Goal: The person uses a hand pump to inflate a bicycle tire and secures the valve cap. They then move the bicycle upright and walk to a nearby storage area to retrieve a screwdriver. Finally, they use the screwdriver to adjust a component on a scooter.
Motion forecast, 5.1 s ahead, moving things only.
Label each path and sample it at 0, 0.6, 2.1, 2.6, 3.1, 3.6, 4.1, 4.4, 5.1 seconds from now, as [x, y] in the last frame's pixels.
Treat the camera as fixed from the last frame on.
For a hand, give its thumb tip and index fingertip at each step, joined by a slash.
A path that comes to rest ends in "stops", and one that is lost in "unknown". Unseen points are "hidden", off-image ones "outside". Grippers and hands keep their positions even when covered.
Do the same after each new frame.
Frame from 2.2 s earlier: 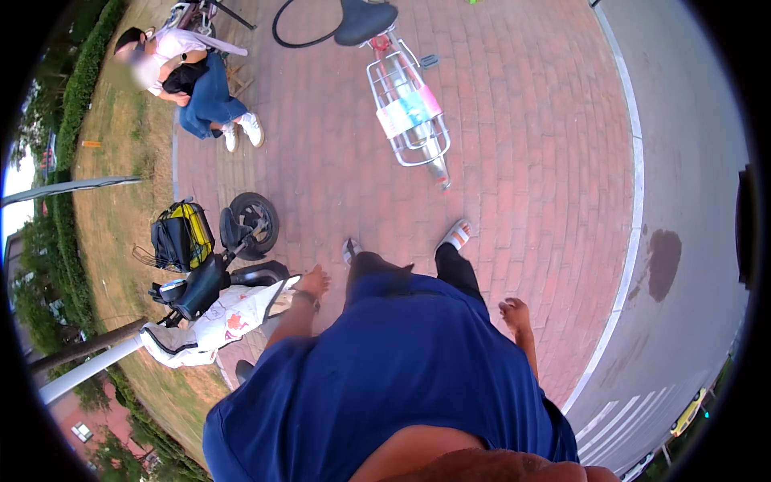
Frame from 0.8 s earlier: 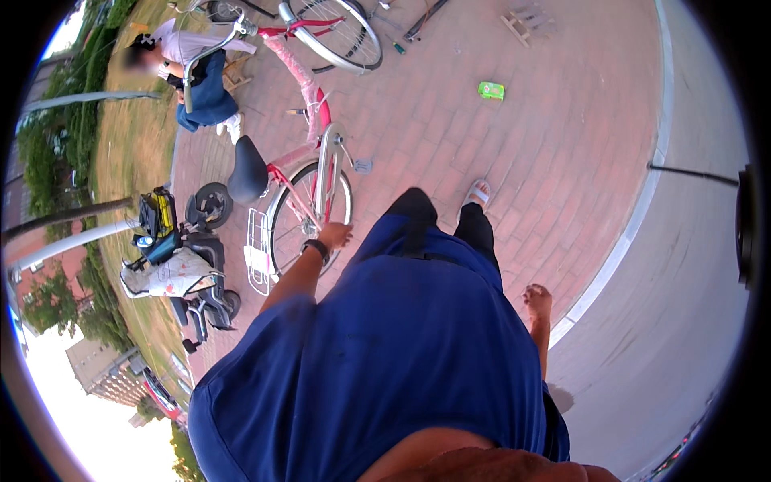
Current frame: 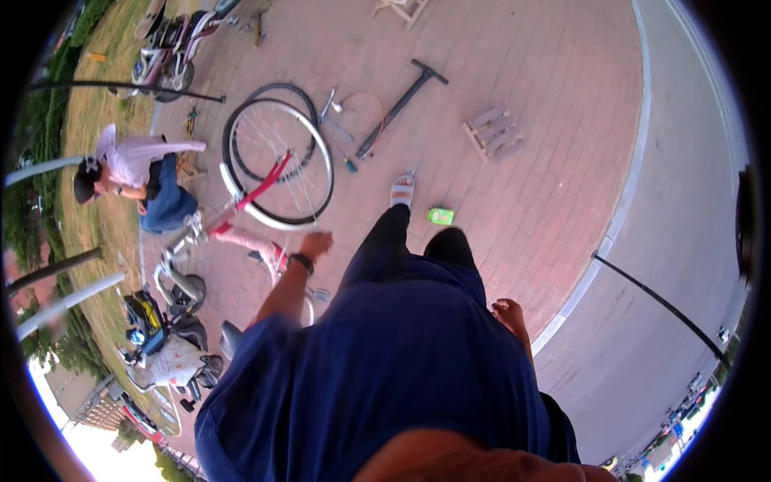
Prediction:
left hand: [331, 244]/[330, 243] [350, 88]/[346, 93] outside outside outside unknown
right hand: [493, 307]/[495, 302] [530, 142]/[529, 146] outside outside unknown

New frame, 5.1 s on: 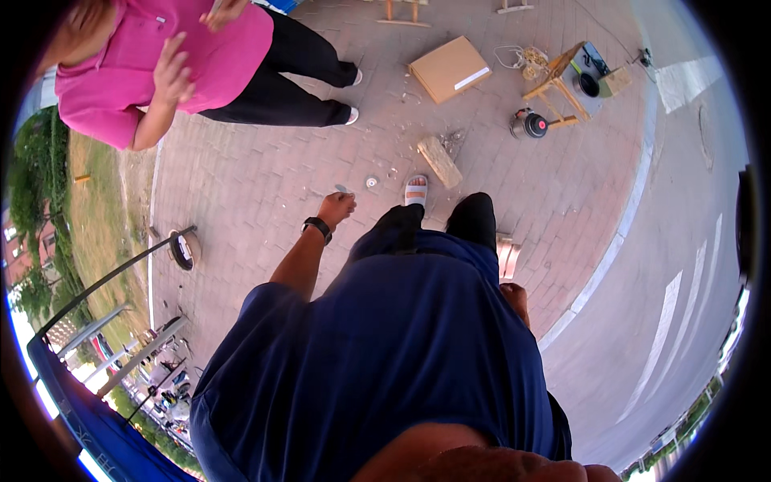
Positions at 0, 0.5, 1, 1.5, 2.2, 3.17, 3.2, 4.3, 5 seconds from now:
left hand: [352, 195]/[353, 201] [360, 196]/[362, 205] [392, 207]/[393, 216] [355, 124]/[355, 128] [351, 100]/[352, 109] [372, 66]/[374, 70] [375, 67]/[375, 71] [357, 50]/[368, 53] [359, 46]/[371, 49]
right hand: [502, 286]/[499, 288] [556, 176]/[553, 178] [539, 73]/[538, 76] [453, 10]/[457, 12] outside outside outside outside outside

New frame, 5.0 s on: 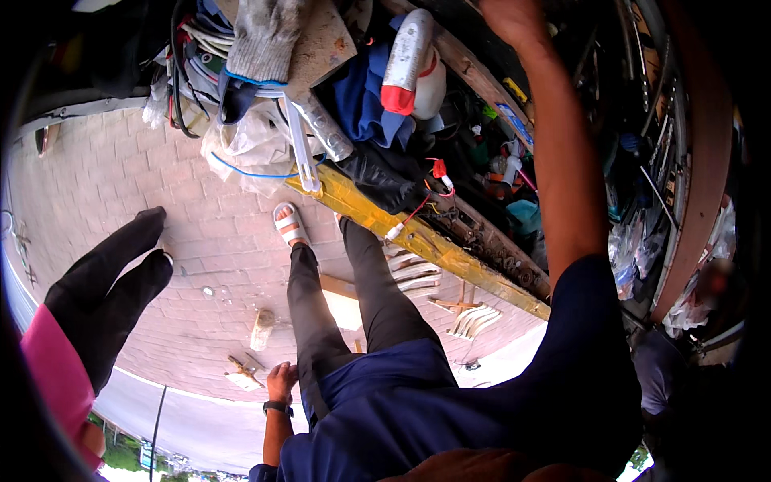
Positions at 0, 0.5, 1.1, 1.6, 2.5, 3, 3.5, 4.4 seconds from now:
left hand: [285, 365]/[290, 364] [277, 362]/[282, 361] [279, 358]/[285, 358] [283, 363]/[287, 361] [266, 364]/[270, 362] [255, 360]/[259, 358] [256, 357]/[262, 354] [207, 347]/[216, 346]
right hand: outside [538, 47]/[540, 32] [520, 29]/[529, 24] [566, 53]/[558, 37] [557, 41]/[555, 23] [536, 140]/[549, 126] [520, 192]/[528, 176] [237, 233]/[243, 220]

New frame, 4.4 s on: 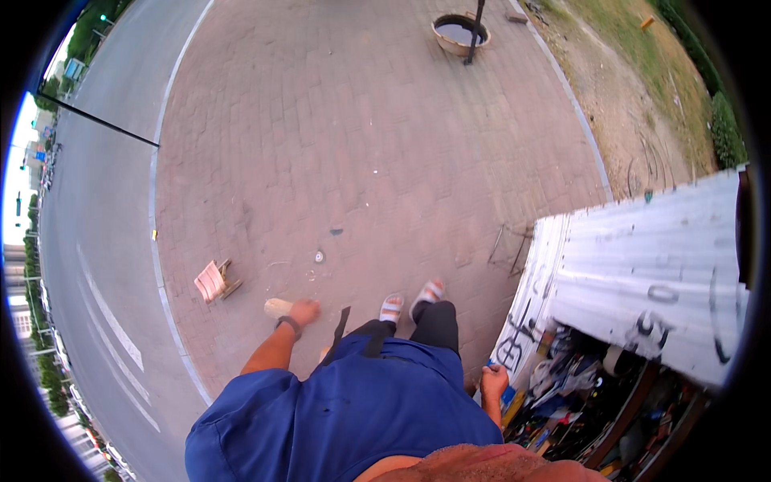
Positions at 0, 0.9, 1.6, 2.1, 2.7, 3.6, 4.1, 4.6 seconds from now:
left hand: [316, 302]/[318, 310] [327, 174]/[325, 178] [321, 27]/[318, 28] outside outside outside outside outside
right hand: [486, 369]/[491, 368] [485, 94]/[489, 96] [452, 12]/[456, 16] outside outside outside outside outside

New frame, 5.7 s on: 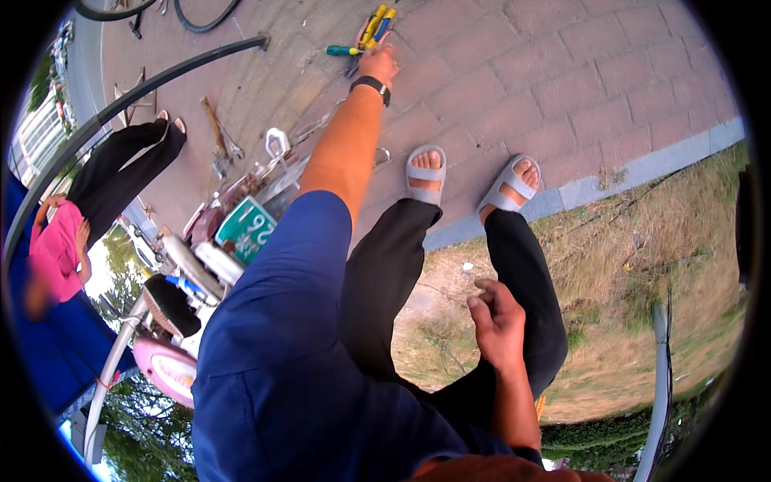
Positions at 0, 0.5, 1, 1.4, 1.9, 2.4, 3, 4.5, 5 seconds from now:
green and yellow handled screwdriver: [352, 51] [410, 120] hidden hidden hidden hidden hidden hidden hidden
left hand: [389, 46]/[391, 48] [411, 132]/[420, 140] unknown
right hand: [473, 302]/[480, 287] [449, 305]/[454, 293] [565, 474]/[593, 473] unknown

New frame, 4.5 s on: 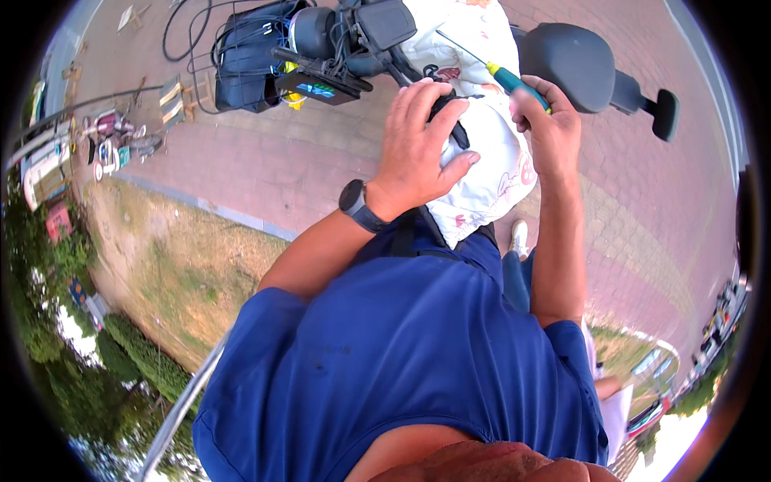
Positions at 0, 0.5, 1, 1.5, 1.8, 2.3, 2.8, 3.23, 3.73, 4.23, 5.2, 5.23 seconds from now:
green and yellow handled screwdriver: [495, 70] [483, 45] [463, 29] [451, 26] [447, 27] [451, 21] [450, 16] [452, 14] [449, 17] [454, 29] stops
left hand: [471, 154]/[465, 105] [433, 94]/[409, 83] [391, 44]/[338, 32] [393, 53]/[339, 42] [401, 48]/[352, 38] [401, 46]/[343, 34] [402, 36]/[349, 24] [403, 32]/[351, 20] [398, 51]/[333, 40] [404, 48]/[355, 38] [400, 57]/[341, 47] [400, 56]/[341, 46]
right hand: [521, 91]/[521, 84] [513, 56]/[503, 51] [495, 31]/[483, 31] [481, 25]/[468, 26] [475, 23]/[461, 26] [481, 21]/[468, 17] [478, 7]/[465, 12] [467, 2]/[463, 18] [468, 19]/[447, 5] [463, 4]/[458, 21] [473, 33]/[453, 24] [472, 35]/[452, 24]

